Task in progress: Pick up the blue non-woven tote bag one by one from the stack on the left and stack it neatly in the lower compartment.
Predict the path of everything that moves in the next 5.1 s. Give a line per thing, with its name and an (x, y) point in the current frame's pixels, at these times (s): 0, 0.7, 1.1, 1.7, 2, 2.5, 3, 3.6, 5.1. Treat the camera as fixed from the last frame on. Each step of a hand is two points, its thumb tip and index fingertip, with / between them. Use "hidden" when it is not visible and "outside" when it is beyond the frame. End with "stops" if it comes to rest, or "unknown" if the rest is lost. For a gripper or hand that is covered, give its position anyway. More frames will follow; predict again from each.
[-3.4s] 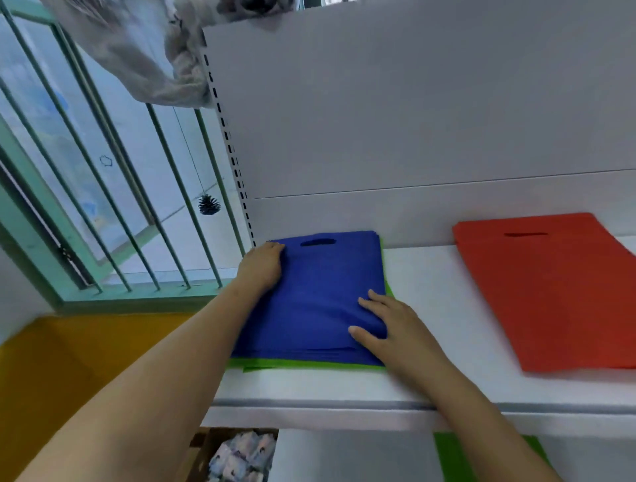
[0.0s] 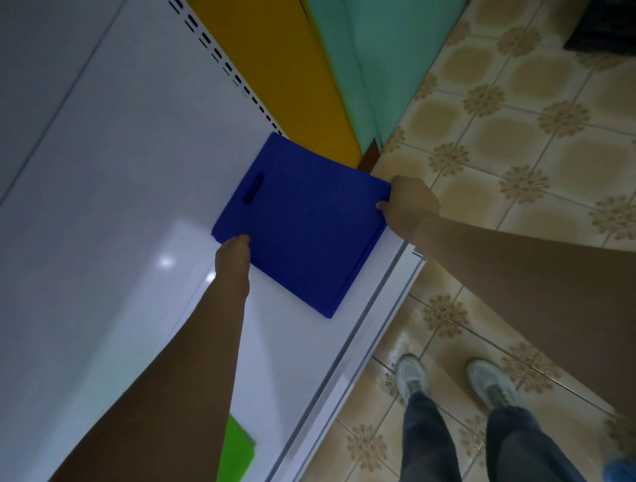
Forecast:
blue non-woven tote bag: (303, 223) (271, 255) (271, 255) (271, 255) (271, 255) (271, 255) (271, 255) (271, 255) hidden
left hand: (248, 242)/(247, 246) (203, 460)/(174, 431) unknown
right hand: (386, 200)/(397, 200) outside/(257, 386) unknown

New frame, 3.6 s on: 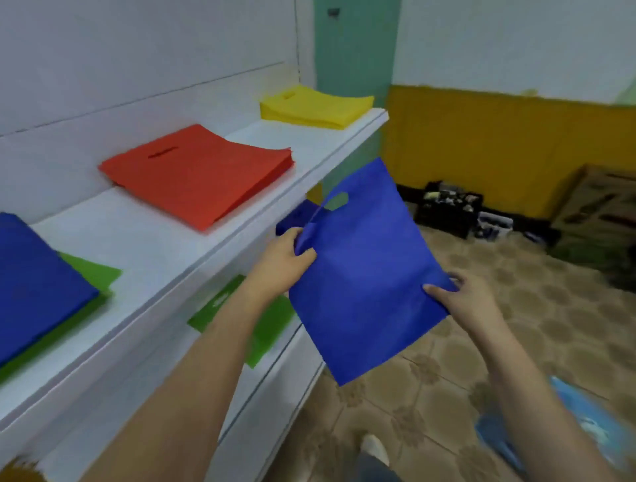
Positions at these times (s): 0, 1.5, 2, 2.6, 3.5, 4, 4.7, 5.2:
blue non-woven tote bag: (366, 270) (327, 221) stops
blue non-woven tote bag: (35, 283) (35, 283) (35, 283) (35, 283) (35, 283) (35, 283) (35, 283) outside
left hand: (311, 250)/(315, 237) (295, 224)/(295, 223) (300, 231)/(292, 233) (306, 230)/(293, 230) (305, 240)/(285, 237) (157, 278)/(134, 267) outside outside
right hand: (422, 286)/(430, 278) (363, 216)/(362, 217) (358, 217)/(356, 218) (356, 218)/(357, 216) (348, 225)/(329, 216) (257, 282)/(228, 251) (24, 318)/(7, 274) (36, 283)/(10, 284)

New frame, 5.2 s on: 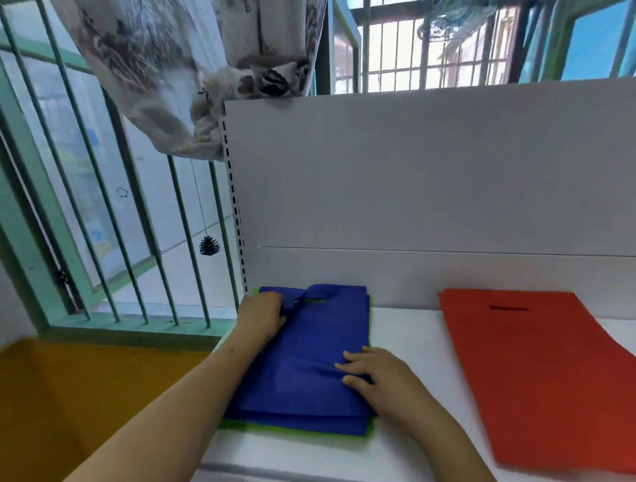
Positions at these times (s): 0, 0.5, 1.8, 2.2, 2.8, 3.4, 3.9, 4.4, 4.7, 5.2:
blue non-woven tote bag: (303, 353) (382, 370) outside outside outside outside outside stops
left hand: (283, 314)/(279, 310) (329, 302)/(315, 302) outside outside outside outside outside outside (312, 437)/(297, 397) (279, 305)/(279, 283)
right hand: (341, 372)/(331, 356) (468, 392)/(458, 353) unknown

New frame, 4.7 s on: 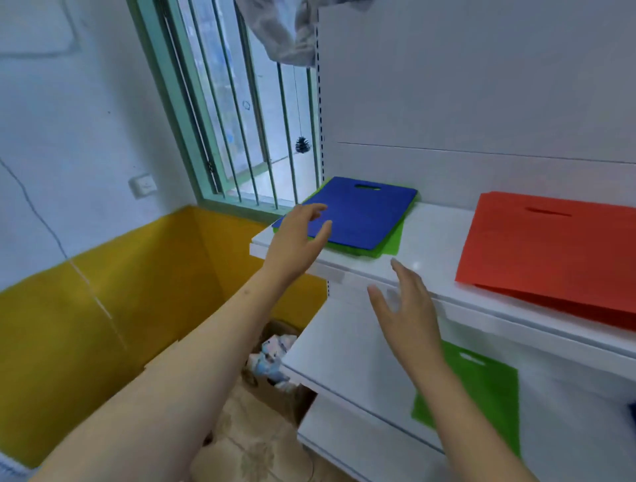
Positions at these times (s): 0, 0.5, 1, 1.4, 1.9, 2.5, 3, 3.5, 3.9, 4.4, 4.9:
blue non-woven tote bag: (350, 212) (350, 212) (351, 224) (346, 214) (486, 292) outside outside outside outside outside outside
left hand: (328, 222)/(326, 208) (338, 182)/(342, 169) (349, 194)/(346, 192) (345, 176)/(343, 173) (454, 236)/(454, 217) outside outside outside outside outside outside
right hand: (371, 286)/(391, 259) (351, 237)/(374, 217) (356, 237)/(368, 222) (381, 224)/(378, 209) (584, 406)/(606, 409) unknown

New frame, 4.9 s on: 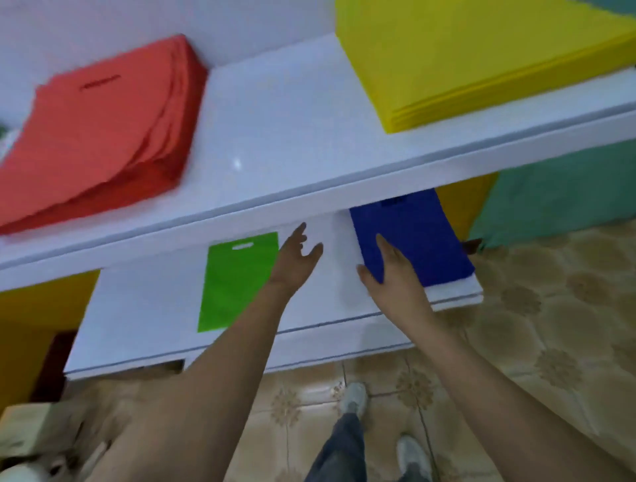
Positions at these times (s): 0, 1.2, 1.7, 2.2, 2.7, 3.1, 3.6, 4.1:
blue non-woven tote bag: outside outside outside outside outside outside (343, 414) (405, 295)
left hand: (321, 246)/(304, 226) outside outside outside outside outside (285, 318)/(268, 314) (341, 255)/(339, 253)
right hand: (359, 263)/(381, 233) outside outside outside outside outside outside (475, 371)/(469, 371)

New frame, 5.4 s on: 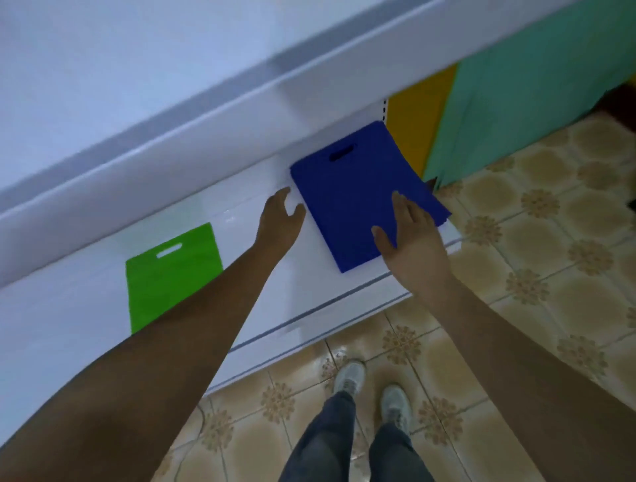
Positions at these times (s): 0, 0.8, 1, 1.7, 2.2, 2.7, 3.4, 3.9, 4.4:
blue non-woven tote bag: outside outside outside outside outside outside outside (356, 394) (387, 238)
left hand: (301, 203)/(287, 188) outside unknown
right hand: (376, 227)/(399, 193) outside unknown

